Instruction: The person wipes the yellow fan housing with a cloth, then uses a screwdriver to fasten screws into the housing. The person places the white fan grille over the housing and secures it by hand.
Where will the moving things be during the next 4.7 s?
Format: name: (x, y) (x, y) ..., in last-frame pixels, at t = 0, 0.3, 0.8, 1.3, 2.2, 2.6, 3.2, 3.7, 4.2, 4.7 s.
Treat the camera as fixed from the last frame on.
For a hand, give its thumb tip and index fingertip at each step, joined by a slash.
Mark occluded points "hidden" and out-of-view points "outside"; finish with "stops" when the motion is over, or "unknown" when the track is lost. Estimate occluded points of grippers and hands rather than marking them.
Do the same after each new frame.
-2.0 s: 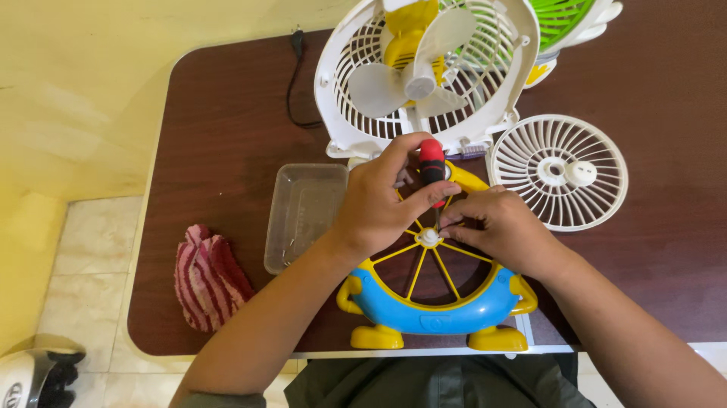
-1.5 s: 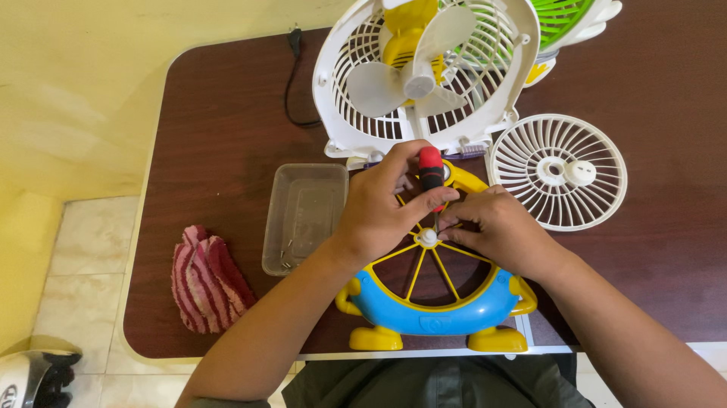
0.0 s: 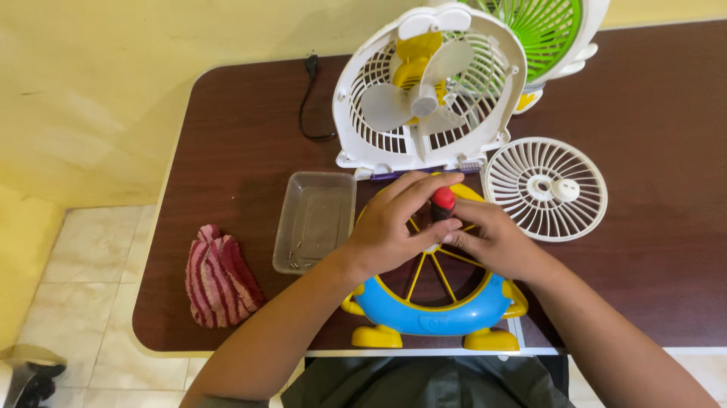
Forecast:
left hand: (459, 229)/(453, 179) (446, 225)/(454, 178) (448, 221)/(459, 182) (448, 229)/(451, 204) (451, 218)/(454, 184) (453, 223)/(459, 188) (439, 221)/(444, 195) (449, 221)/(461, 183) (460, 234)/(463, 197) (463, 231)/(466, 194)
right hand: (440, 238)/(443, 222) (443, 231)/(438, 215) (441, 230)/(434, 216) (438, 238)/(432, 219) (446, 230)/(431, 215) (448, 228)/(435, 207) (444, 233)/(433, 223) (446, 229)/(433, 213) (442, 243)/(441, 209) (441, 242)/(442, 211)

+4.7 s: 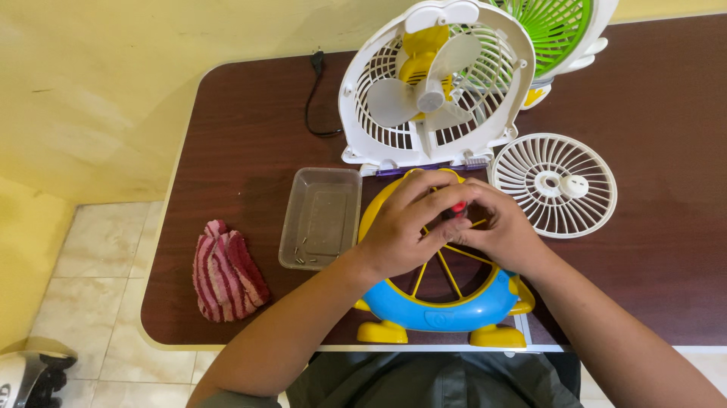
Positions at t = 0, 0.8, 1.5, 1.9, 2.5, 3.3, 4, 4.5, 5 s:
red and black screwdriver: (456, 212) (446, 208) (440, 212) (447, 211) (383, 201) (280, 269) (267, 252) (280, 248) (272, 253)
left hand: (469, 225)/(472, 187) (449, 217)/(462, 183) (449, 226)/(464, 186) (461, 222)/(460, 188) (392, 208)/(374, 179) (273, 291)/(265, 275) (269, 273)/(258, 246) (284, 276)/(271, 246) (286, 267)/(271, 247)
right hand: (447, 236)/(447, 206) (447, 232)/(438, 209) (443, 234)/(445, 221) (446, 235)/(441, 199) (446, 218)/(439, 207) (372, 287)/(367, 271) (345, 290)/(339, 268) (349, 287)/(345, 269) (372, 286)/(367, 267)

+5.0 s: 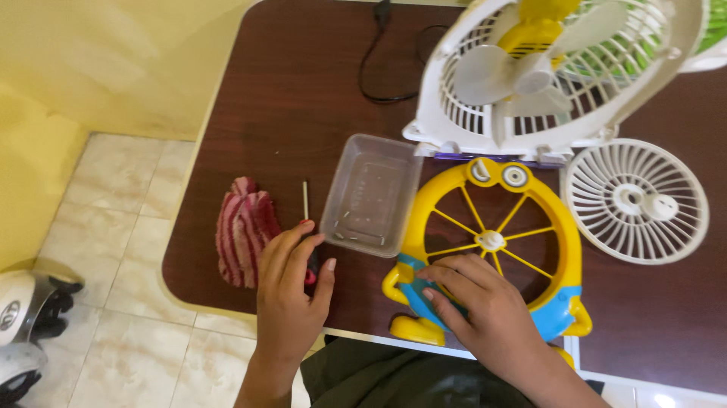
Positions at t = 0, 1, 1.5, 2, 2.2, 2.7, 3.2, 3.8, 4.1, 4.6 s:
round white fan grille: (634, 201) (634, 201) (634, 201) (634, 201) (641, 199) (657, 198) (700, 171) (586, 190) (593, 203) (547, 245)
small white grille cap: (660, 206) (660, 206) (668, 200) (657, 200) (658, 206) outside outside (703, 225) (673, 235) (652, 233)
left hand: (331, 260)/(318, 236) (573, 279)/(591, 247) (626, 231)/(645, 212) (633, 232)/(633, 221) (635, 258)/(644, 237) (653, 246)/(657, 246) (726, 185)/(721, 168) (568, 171)/(563, 170) (551, 212)/(555, 197) (503, 275)/(526, 267)
right hand: (428, 296)/(424, 274) (632, 290)/(637, 268) (724, 229)/outside (707, 218)/(721, 190) (708, 216)/outside outside outside (712, 214)/(680, 216) (700, 224)/(689, 203) (633, 237)/(640, 194)

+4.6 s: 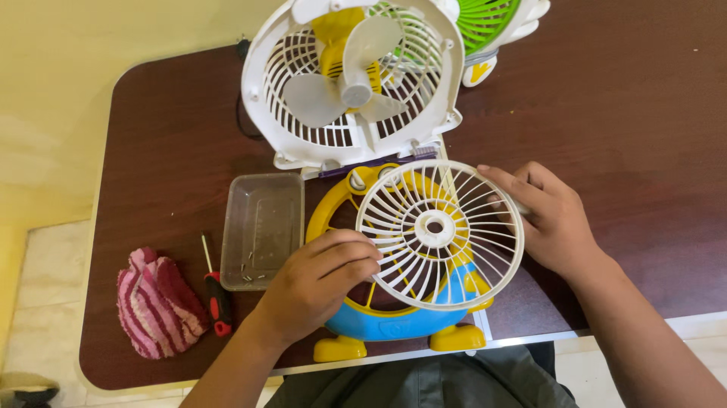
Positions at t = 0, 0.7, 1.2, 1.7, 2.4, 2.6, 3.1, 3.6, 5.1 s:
round white fan grille: (438, 232) (403, 198) (391, 222) (395, 244) (390, 242) (393, 244) (394, 242) (398, 256) (390, 257)
small white grille cap: (534, 195) (488, 202) (474, 220) (462, 235) (441, 237) (469, 218) (461, 219) (463, 213) (447, 232)
left hand: (362, 277)/(372, 265) (312, 225)/(307, 212) (315, 232)/(308, 203) (322, 236)/(317, 215) (345, 249)/(330, 211) (328, 233)/(308, 205) (331, 236)/(320, 214) (321, 231)/(324, 214) (334, 260)/(331, 243)
right hand: (492, 208)/(483, 170) (469, 200)/(468, 194) (444, 207)/(457, 214) (443, 229)/(465, 236) (421, 249)/(411, 207) (439, 216)/(455, 204) (439, 218)/(440, 196) (444, 203)/(440, 213) (421, 246)/(421, 218)

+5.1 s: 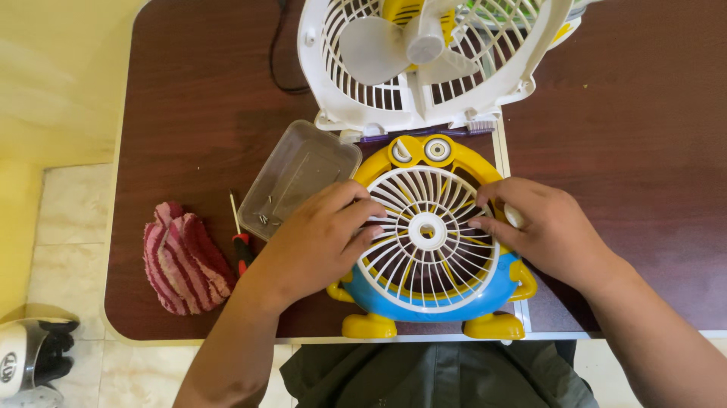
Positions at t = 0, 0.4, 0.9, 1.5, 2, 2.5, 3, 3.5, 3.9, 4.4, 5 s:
small white grille cap: (513, 215) (521, 220) (523, 209) (526, 200) (514, 201) (515, 206) (499, 199) (424, 221) stops
left hand: (380, 236)/(378, 217) (378, 222)/(375, 211) (381, 226)/(378, 213) (379, 221)/(376, 210) (378, 221)/(375, 211) (380, 221)/(375, 211) (382, 223)/(379, 214) (384, 224)/(379, 213) (382, 225)/(379, 215) (385, 227)/(379, 218) (424, 249)/(415, 213)
right hand: (474, 228)/(478, 197) (491, 223)/(482, 211) (489, 210)/(485, 200) (488, 207)/(484, 193) (485, 207)/(478, 195) (484, 212)/(478, 199) (477, 217)/(492, 179) (423, 245)/(414, 204) (435, 254)/(416, 203) (438, 247)/(430, 209) (446, 237)/(433, 202)

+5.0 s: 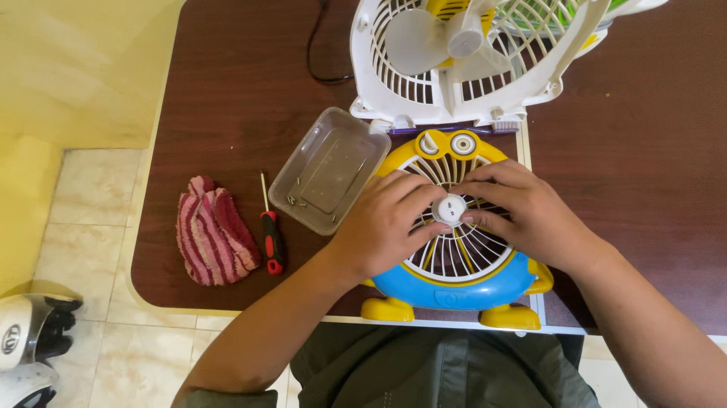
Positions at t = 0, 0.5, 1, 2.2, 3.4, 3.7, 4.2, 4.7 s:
left hand: (448, 233)/(443, 197) (441, 226)/(448, 198) (450, 233)/(454, 199) (447, 224)/(461, 201) (437, 222)/(448, 195) (448, 228)/(445, 194) (445, 233)/(439, 186) (444, 238)/(437, 184)
right hand: (467, 225)/(457, 191) (464, 227)/(459, 189) (465, 225)/(463, 190) (456, 226)/(456, 186) (463, 225)/(454, 191) (458, 233)/(463, 197) (458, 234)/(467, 205) (471, 208)/(465, 192)

